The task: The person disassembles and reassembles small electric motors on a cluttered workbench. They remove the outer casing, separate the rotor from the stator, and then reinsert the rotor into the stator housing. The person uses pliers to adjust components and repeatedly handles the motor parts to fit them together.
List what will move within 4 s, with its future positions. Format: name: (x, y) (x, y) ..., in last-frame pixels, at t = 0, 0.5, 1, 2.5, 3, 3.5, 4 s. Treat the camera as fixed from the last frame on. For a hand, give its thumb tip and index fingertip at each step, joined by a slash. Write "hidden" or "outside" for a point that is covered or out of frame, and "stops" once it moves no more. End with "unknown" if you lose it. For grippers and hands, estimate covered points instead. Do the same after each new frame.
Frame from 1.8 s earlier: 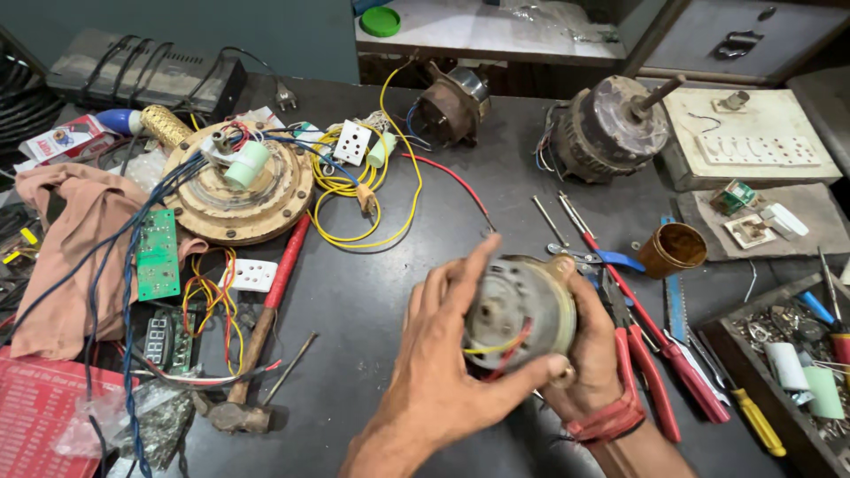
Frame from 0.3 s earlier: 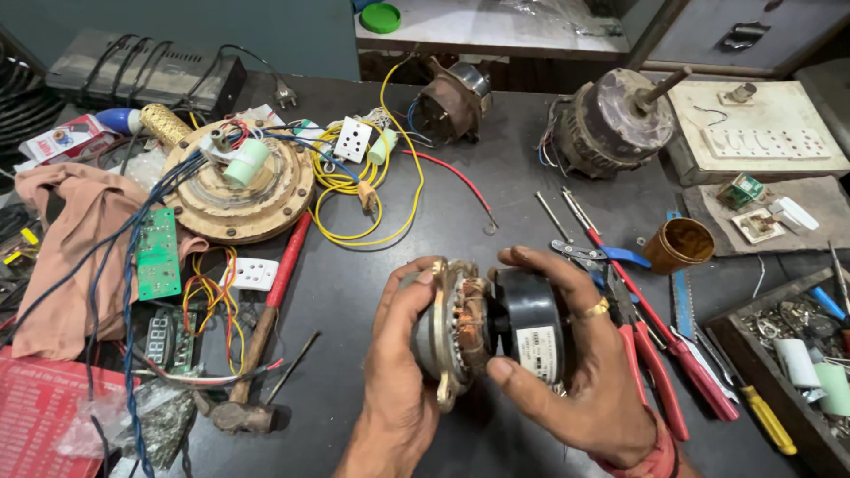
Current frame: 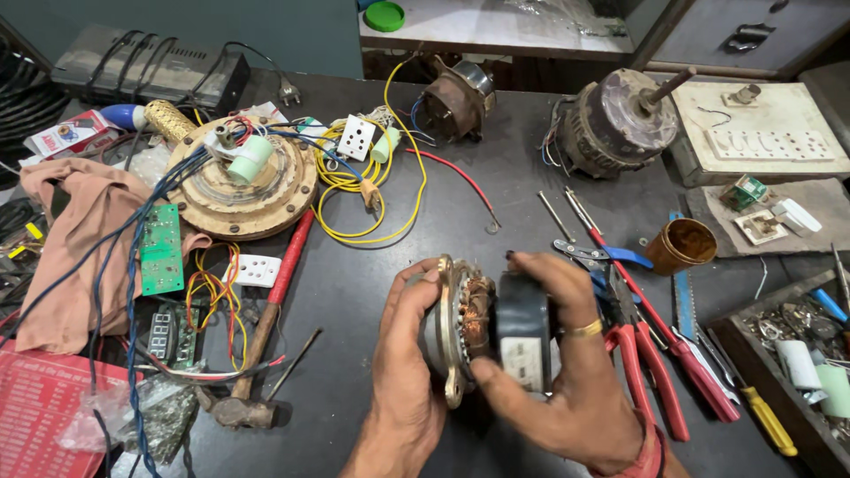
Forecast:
grey motor housing with copper stator: (452, 329) (450, 329) (448, 328) (431, 320) stops
rotor with black end cover: (523, 332) (525, 333) (523, 331) (486, 317) (478, 307) (475, 311) (474, 313)
left hand: (424, 286)/(440, 262) (427, 286)/(445, 262) (431, 286)/(441, 264) (401, 279)/(425, 258) (406, 279)/(414, 262) (406, 277)/(412, 257) (411, 276)/(419, 261)
right hand: (482, 365)/(523, 261) (487, 366)/(527, 267) (477, 355)/(516, 266) (532, 326)/(541, 278) (517, 306)/(520, 299) (522, 311)/(513, 316) (513, 309)/(502, 327)

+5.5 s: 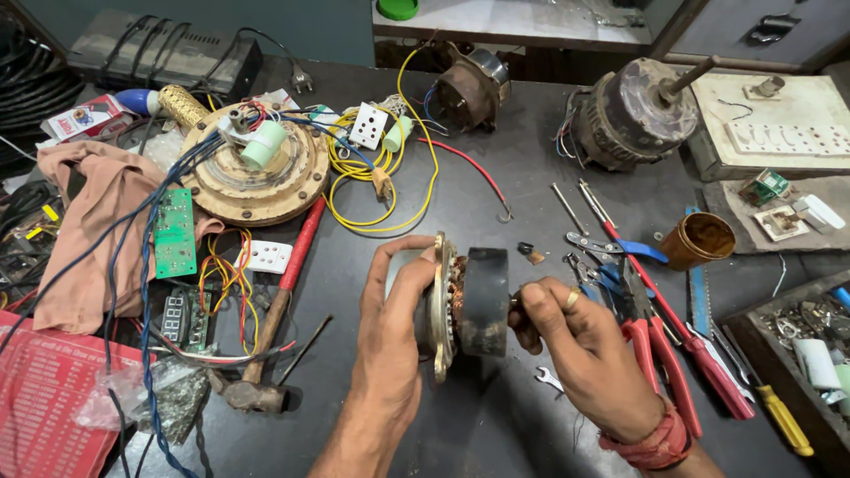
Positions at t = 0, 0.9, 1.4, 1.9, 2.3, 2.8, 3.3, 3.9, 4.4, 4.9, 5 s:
grey motor housing with copper stator: (438, 304) (404, 290) (424, 305) (433, 305) (422, 301) (425, 305) (415, 307) (417, 305) (425, 310) (436, 312) (438, 311)
rotor with black end cover: (485, 301) (577, 261) (605, 271) (535, 293) (499, 298) (490, 302) (474, 303) (475, 301) (473, 302) (480, 307) (484, 309)
left hand: (428, 258)/(435, 244) (366, 246)/(415, 239) (363, 261)/(441, 233) (390, 263)/(442, 238) (390, 259)/(430, 252) (401, 262)/(439, 249) (404, 262)/(433, 249) (404, 264)/(438, 250) (410, 270)/(445, 266) (420, 273)/(452, 269) (419, 272)/(449, 266)
right hand: (532, 296)/(516, 327) (642, 249)/(610, 275) (687, 246)/(632, 255) (617, 275)/(588, 298) (562, 302)/(558, 304) (549, 299)/(539, 307) (528, 309)/(520, 308) (531, 305)/(521, 306) (527, 293)/(522, 305) (479, 366)/(493, 253) (484, 371)/(496, 253)

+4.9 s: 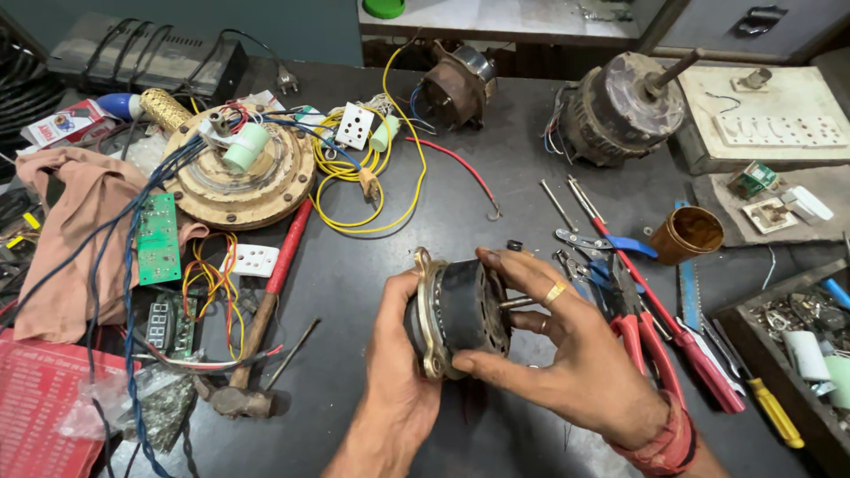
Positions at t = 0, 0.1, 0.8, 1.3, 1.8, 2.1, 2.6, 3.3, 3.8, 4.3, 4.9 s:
grey motor housing with copper stator: (429, 316) (430, 315) (412, 316) (403, 314) (399, 312) (398, 314) (385, 311) (409, 314) (407, 308) (403, 305) (412, 305)
rotor with black end cover: (473, 311) (477, 313) (463, 303) (444, 291) (435, 286) (435, 284) (419, 283) (443, 276) (438, 274) (437, 275) (445, 272)
red-handled pliers: (632, 323) (632, 323) (632, 323) (636, 323) (547, 292) (530, 297) (524, 284) (510, 300) (599, 258) (534, 285) (650, 234)
left hand: (412, 278)/(444, 272) (411, 276)/(441, 269) (395, 274)/(429, 267) (380, 271)/(414, 261) (371, 272)/(403, 265) (368, 268)/(400, 266) (355, 268)/(393, 258) (380, 258)/(425, 246) (378, 257)/(410, 255) (381, 260)/(412, 259) (386, 258)/(404, 260)
right hand: (472, 371)/(484, 256) (476, 376)/(487, 256) (543, 294)/(555, 207) (620, 361)/(648, 311) (567, 313)/(564, 269) (544, 333)/(544, 286) (520, 340)/(518, 276) (511, 352)/(511, 274) (559, 316)/(557, 241) (542, 341)/(534, 285) (587, 294)/(600, 231)

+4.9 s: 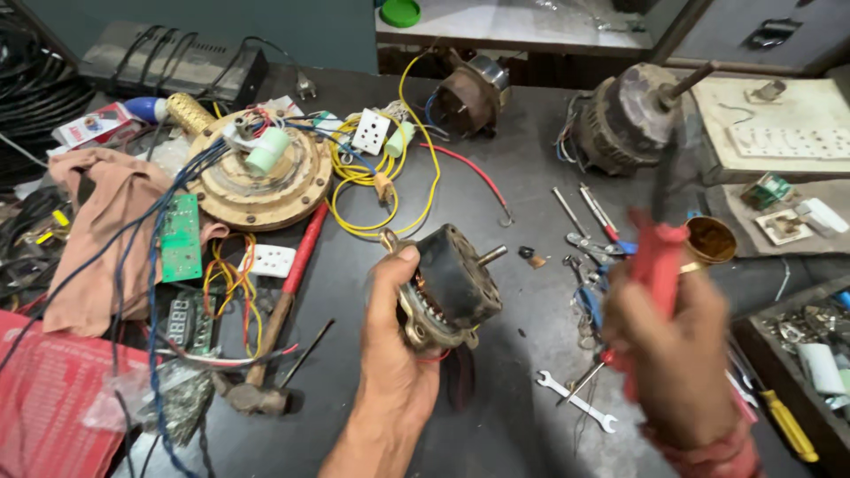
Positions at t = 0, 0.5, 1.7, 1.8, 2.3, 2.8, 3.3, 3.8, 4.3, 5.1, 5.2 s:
grey motor housing with copper stator: (425, 305) (427, 303) (513, 321) (518, 320) (539, 329) (551, 337) (552, 337) (543, 337) (531, 329) (510, 321) (509, 315)
red-handled pliers: (660, 242) (537, 290) (576, 297) stops
left hand: (401, 258)/(417, 261) (406, 256)/(430, 263) (562, 355)/(447, 242) (566, 369)/(446, 242) (586, 387)/(519, 267) (587, 384)/(538, 274) (584, 387)/(547, 274) (574, 385)/(546, 275) (561, 386)/(525, 270) (531, 360)/(510, 262) (530, 363)/(505, 260)
right hand: (597, 300)/(610, 238) (542, 351)/(544, 278) (573, 297)/(512, 284) (586, 292)/(520, 281) (594, 303)/(541, 283) (610, 314)/(539, 294) (610, 307)/(544, 285) (591, 300)/(541, 286) (581, 296)/(530, 287) (553, 299)/(515, 287) (556, 294)/(513, 284)

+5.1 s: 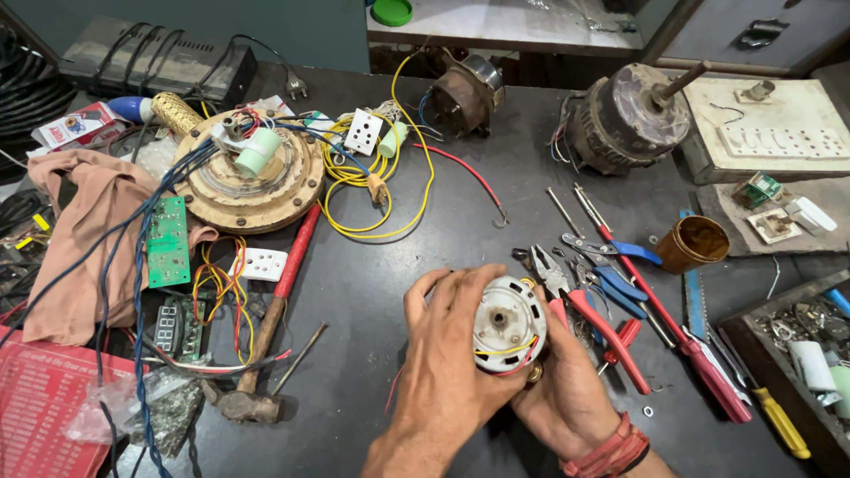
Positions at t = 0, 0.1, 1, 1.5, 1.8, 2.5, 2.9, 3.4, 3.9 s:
grey motor housing with copper stator: (502, 325) (502, 319) (495, 313) (492, 310) (497, 305) (507, 300) (495, 306) (498, 307) (480, 298)
red-handled pliers: (568, 296) (568, 296) (572, 304) (607, 331) (618, 323) (638, 321) (654, 307) (585, 356) (567, 309)
left hand: (524, 365)/(501, 266) (523, 367)/(496, 263) (522, 351)/(489, 260) (520, 352)/(488, 259) (519, 352)/(490, 257) (522, 358)/(495, 259) (523, 353)/(493, 256) (520, 352)/(493, 261) (508, 345)/(471, 253)
right hand: (546, 302)/(508, 290) (548, 296)/(505, 287) (567, 353)/(600, 303) (619, 389)/(623, 298) (637, 386)/(641, 282) (660, 403)/(662, 295) (648, 382)/(668, 283) (639, 436)/(624, 328) (562, 361)/(594, 299)

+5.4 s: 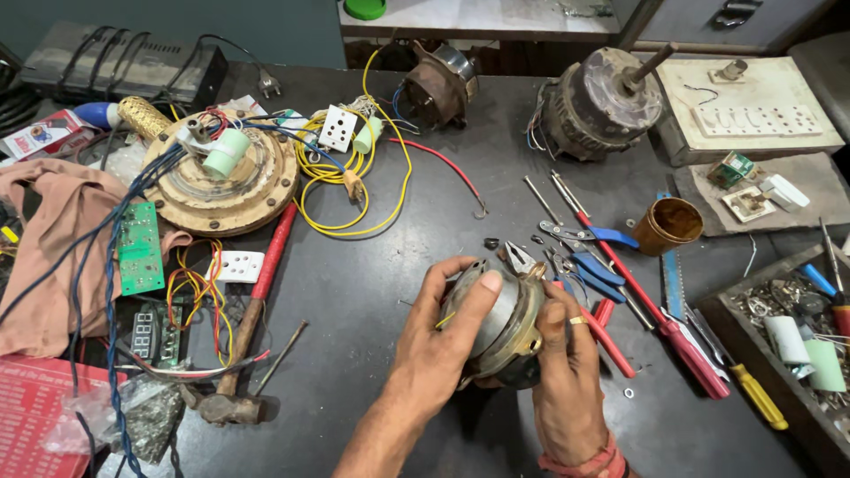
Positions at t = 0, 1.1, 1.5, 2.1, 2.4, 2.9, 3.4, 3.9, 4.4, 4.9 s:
grey motor housing with copper stator: (498, 319) (518, 340) (528, 345) (528, 355) (531, 354) (527, 356) (525, 355) (528, 353) (539, 352) (541, 354)
left hand: (487, 282)/(476, 265) (559, 358)/(513, 277) (567, 398)/(529, 287) (564, 406)/(528, 294) (566, 403)/(526, 293) (567, 409)/(528, 297) (550, 417)/(524, 293) (560, 408)/(519, 290) (581, 426)/(522, 282) (576, 415)/(519, 279)
right hand: (560, 311)/(533, 288) (587, 302)/(516, 317) (577, 325)/(541, 300) (570, 329)/(543, 311) (571, 316)/(524, 313) (572, 345)/(548, 315) (567, 299)/(516, 317) (579, 301)/(524, 305) (587, 312)/(547, 303) (593, 309)/(554, 304)

